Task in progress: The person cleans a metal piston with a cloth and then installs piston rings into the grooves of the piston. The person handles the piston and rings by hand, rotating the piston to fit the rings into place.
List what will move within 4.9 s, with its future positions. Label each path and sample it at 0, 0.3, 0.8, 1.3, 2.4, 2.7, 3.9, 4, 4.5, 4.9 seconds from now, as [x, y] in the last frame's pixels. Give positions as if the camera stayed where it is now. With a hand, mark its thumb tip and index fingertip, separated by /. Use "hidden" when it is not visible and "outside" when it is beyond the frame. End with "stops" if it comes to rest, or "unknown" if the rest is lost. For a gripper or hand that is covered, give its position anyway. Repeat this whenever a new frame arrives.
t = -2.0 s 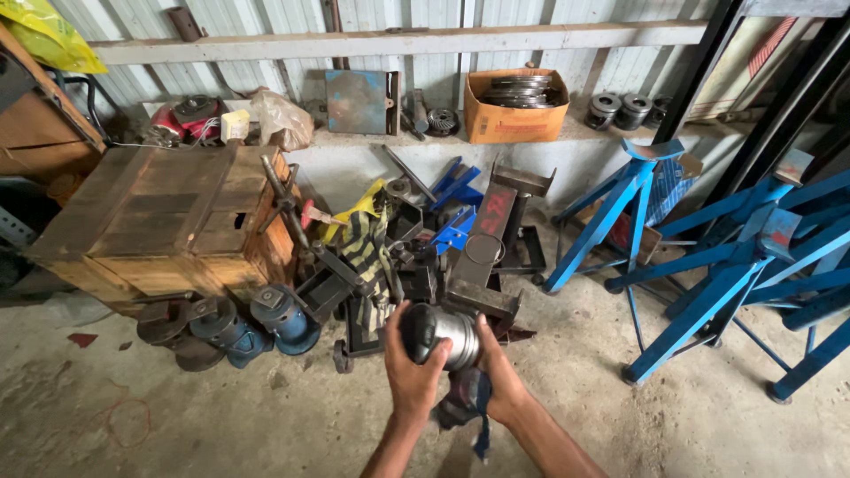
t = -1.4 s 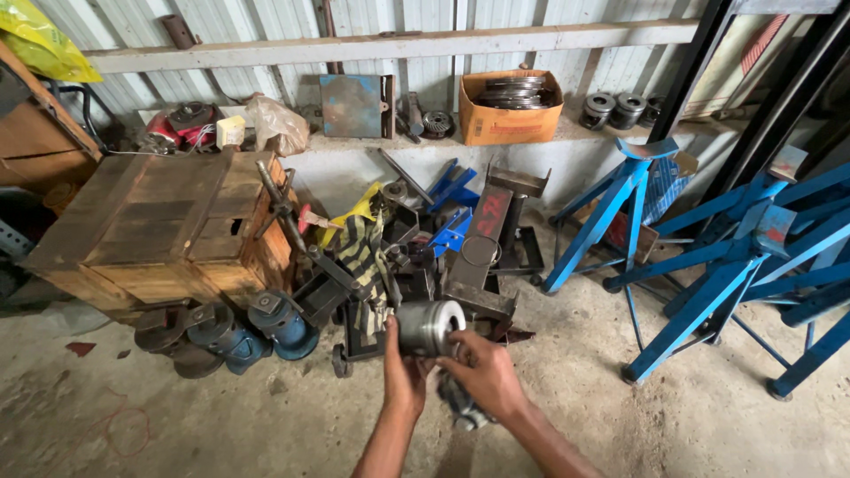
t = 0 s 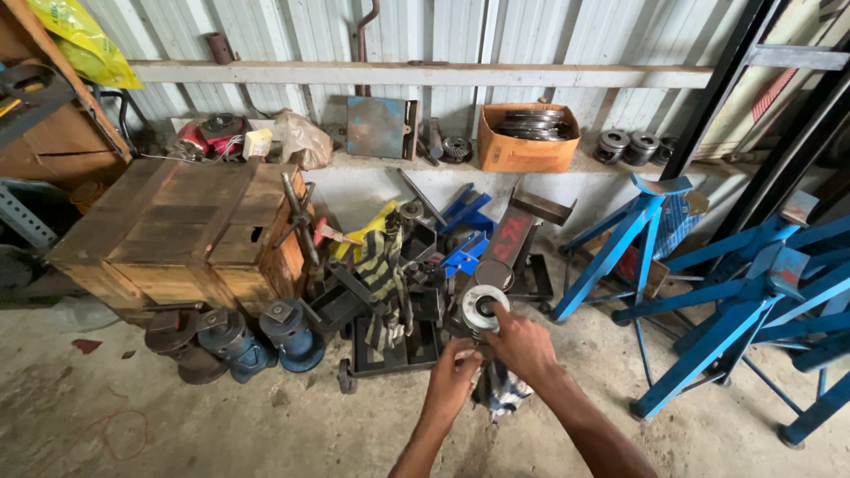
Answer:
blue striped cloth: [505, 388] [487, 374] [447, 415] [463, 397] [431, 382] [479, 400] [483, 397] [481, 404] [475, 394] [460, 397]
bunch of piston rings: hidden hidden hidden hidden [367, 338] [414, 374] [443, 399] [443, 401] [445, 399] [399, 379]
left hand: [476, 356]/[471, 346] [455, 353]/[451, 342] [392, 275]/[392, 266] [398, 263]/[386, 249] [375, 325]/[380, 325] [422, 352]/[426, 349] [459, 380]/[461, 377] [462, 381]/[464, 377] [460, 379]/[465, 381] [418, 358]/[423, 358]
right hand: [483, 333]/[492, 308] [494, 342]/[494, 327] [460, 355]/[458, 350] [455, 359]/[454, 356] [477, 364]/[470, 348] [474, 350]/[471, 345] [502, 362]/[483, 355] [501, 362]/[483, 357] [496, 365]/[476, 331] [488, 363]/[479, 369]

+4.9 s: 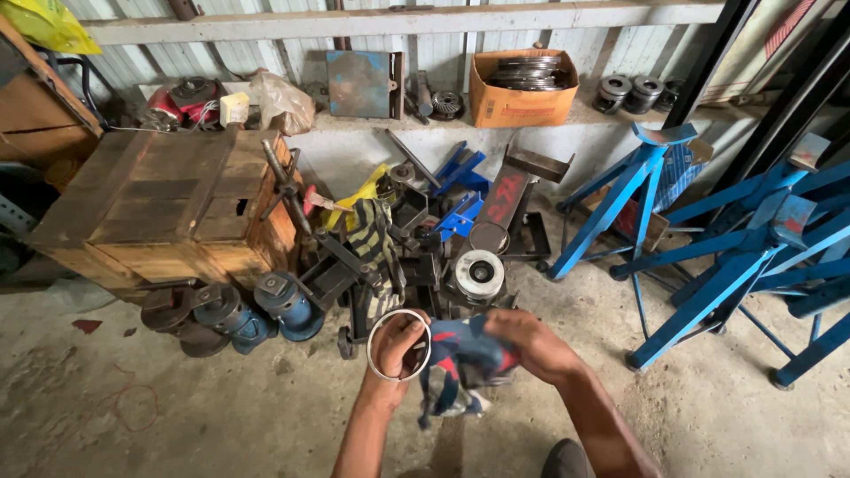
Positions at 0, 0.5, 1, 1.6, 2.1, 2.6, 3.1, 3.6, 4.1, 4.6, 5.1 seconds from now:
blue striped cloth: [462, 358] [465, 378] [481, 333] [504, 320] [477, 327] [473, 346] [465, 343] [463, 352] [462, 355] [467, 369] [461, 355]
bunch of piston rings: [400, 345] [421, 345] [451, 342] [475, 311] [454, 320] [467, 333] [473, 343] [466, 343] [466, 351] stops
left hand: [418, 324]/[424, 323] [415, 323]/[414, 315] [436, 325]/[435, 311] [450, 338]/[453, 339] [423, 317]/[425, 311] [460, 332]/[451, 320] [461, 339]/[453, 328] [455, 332]/[447, 325] [450, 342]/[448, 339] [454, 337]/[458, 344] [443, 344]/[447, 345]
right hand: [489, 325]/[481, 330] [485, 323]/[464, 326] [483, 321]/[474, 312] [528, 283]/[515, 281] [494, 314]/[487, 302] [494, 309]/[483, 309] [496, 310]/[477, 319] [480, 308]/[469, 313] [492, 317]/[479, 324] [478, 325]/[464, 328] [482, 310]/[473, 316]

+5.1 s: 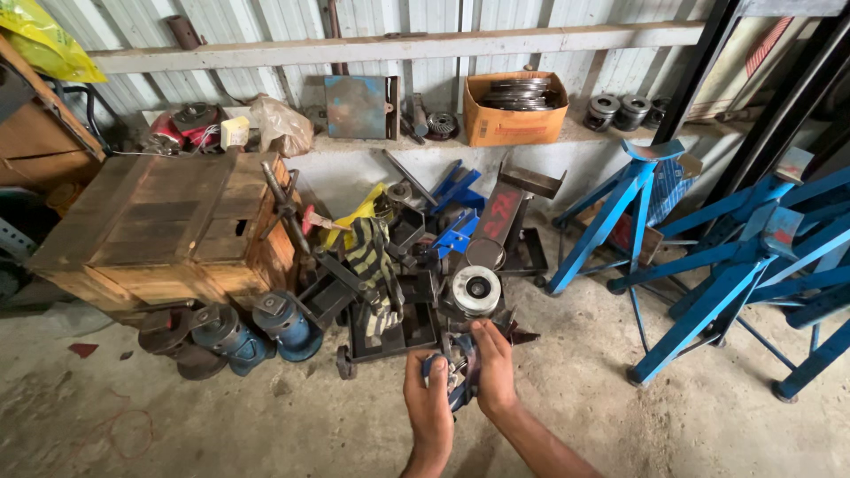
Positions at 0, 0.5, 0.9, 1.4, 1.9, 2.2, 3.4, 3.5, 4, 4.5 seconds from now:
blue striped cloth: [457, 372] [449, 374] [436, 368] [446, 377] [456, 374] [462, 372] [442, 370] [445, 371] stops
bunch of piston rings: [458, 368] [442, 370] [438, 362] [455, 372] [469, 373] [468, 368] [447, 353] [451, 352] [461, 365] [462, 371]
left hand: [439, 361]/[443, 362] [400, 341]/[410, 353] [407, 326]/[407, 330] [436, 339]/[436, 339] [444, 344]/[451, 344] [444, 338]/[455, 335] [412, 338]/[417, 331] [416, 336]/[425, 335] [443, 341]/[447, 338] [438, 344]/[446, 341]
right hand: [477, 325]/[469, 333] [477, 320]/[471, 321] [463, 335]/[446, 330] [467, 342]/[448, 327] [471, 336]/[457, 322] [478, 331]/[468, 317] [481, 340]/[468, 322] [483, 335]/[468, 319] [474, 331]/[460, 318] [477, 333]/[460, 322]

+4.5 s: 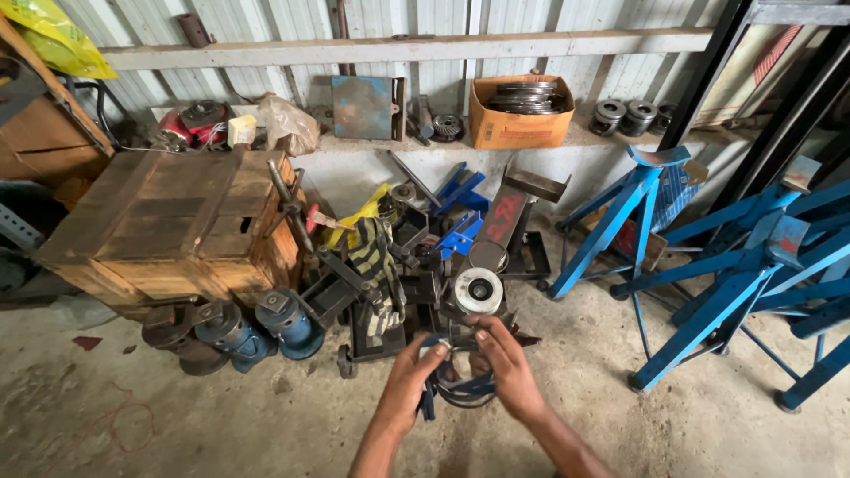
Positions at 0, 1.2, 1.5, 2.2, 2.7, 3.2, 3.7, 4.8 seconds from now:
blue striped cloth: [452, 376] [457, 387] [458, 369] [456, 376] [446, 368] [441, 367] [477, 359] [451, 371]
bunch of piston rings: [465, 373] [473, 395] [469, 369] [469, 374] [451, 364] [471, 353] [482, 345] [457, 358]
left hand: [442, 345]/[450, 343] [460, 359]/[465, 353] [443, 341]/[450, 338] [446, 346]/[456, 347] [411, 333]/[435, 340] [413, 335]/[441, 336] [410, 334]/[409, 321] [426, 342]/[440, 335]
right hand: [481, 335]/[465, 324] [471, 348]/[452, 345] [484, 328]/[465, 326] [482, 328]/[464, 342] [471, 337]/[459, 343] [497, 324]/[484, 331] [514, 321]/[498, 321] [478, 340]/[461, 336]

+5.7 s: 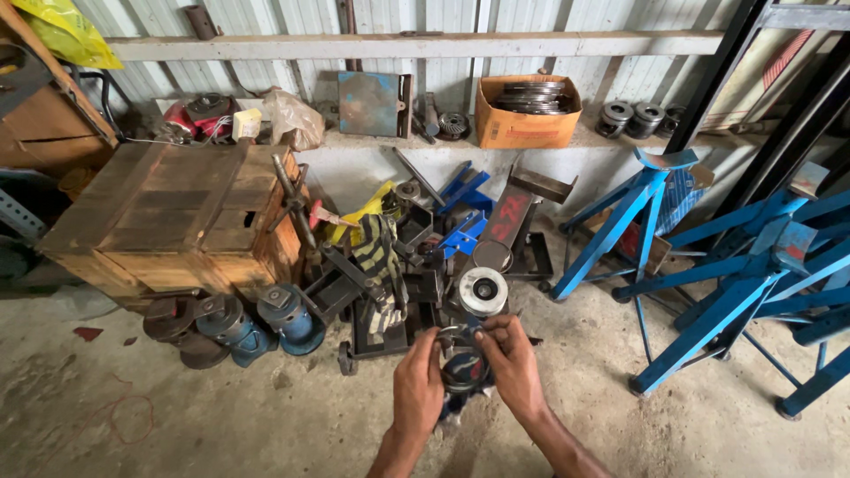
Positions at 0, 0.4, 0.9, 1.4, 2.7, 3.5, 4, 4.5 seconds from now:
blue striped cloth: [464, 376] [468, 365] [506, 413] [489, 338] [481, 363] [477, 362] [477, 358] [541, 312]
bunch of piston rings: [460, 358] [450, 359] [464, 368] [449, 355] [385, 299] [362, 300] [364, 292] [364, 292]
single piston ring: hidden hidden hidden hidden [460, 338] [460, 335] [459, 335] [415, 327]
left hand: [436, 349]/[439, 331] [426, 345]/[432, 330] [444, 351]/[447, 330] [427, 336]/[431, 325] [368, 304]/[376, 299] [360, 302]/[350, 299] [445, 321]/[457, 316] [403, 305]/[417, 303]
right hand: [482, 336]/[485, 328] [475, 344]/[477, 323] [484, 336]/[488, 329] [508, 324]/[493, 312] [489, 325]/[484, 312] [490, 323]/[485, 310] [493, 323]/[486, 311] [572, 275]/[581, 268]

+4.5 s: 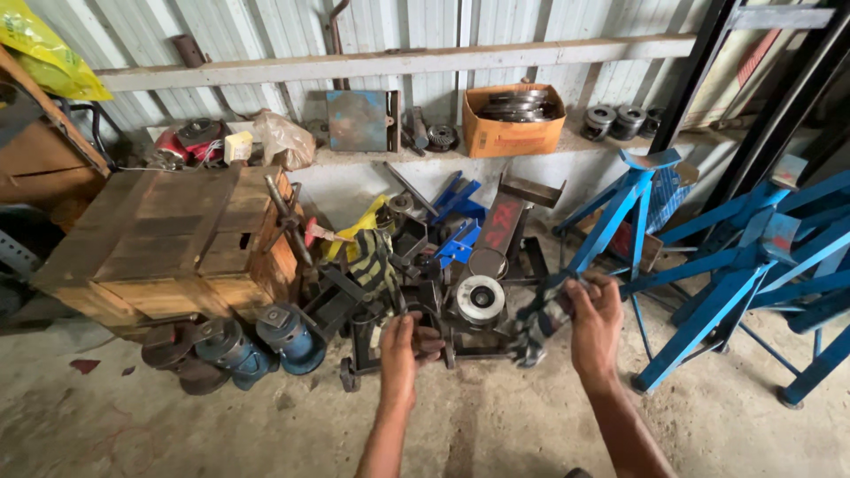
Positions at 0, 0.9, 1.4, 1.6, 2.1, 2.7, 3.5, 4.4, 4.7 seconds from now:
blue striped cloth: [545, 319] [381, 245] [412, 244] stops
single piston ring: [420, 339] [397, 307] [459, 334] [474, 312] [466, 297] [444, 313] [474, 305] [490, 315] [521, 326]
left hand: [407, 317]/[420, 315] [382, 312]/[391, 299] [434, 313]/[449, 310] [455, 306]/[456, 292] [451, 303]/[452, 266] [403, 309]/[444, 272] [442, 312]/[441, 298] [482, 335]/[482, 327] [527, 360]/[524, 344]
right hand: [573, 281]/[581, 274] [384, 219]/[385, 196] [468, 311]/[467, 300] [501, 298]/[494, 291] [480, 335]/[482, 321] [475, 349]/[486, 309] [506, 317]/[497, 308] [513, 314]/[507, 301] [515, 305]/[505, 300]

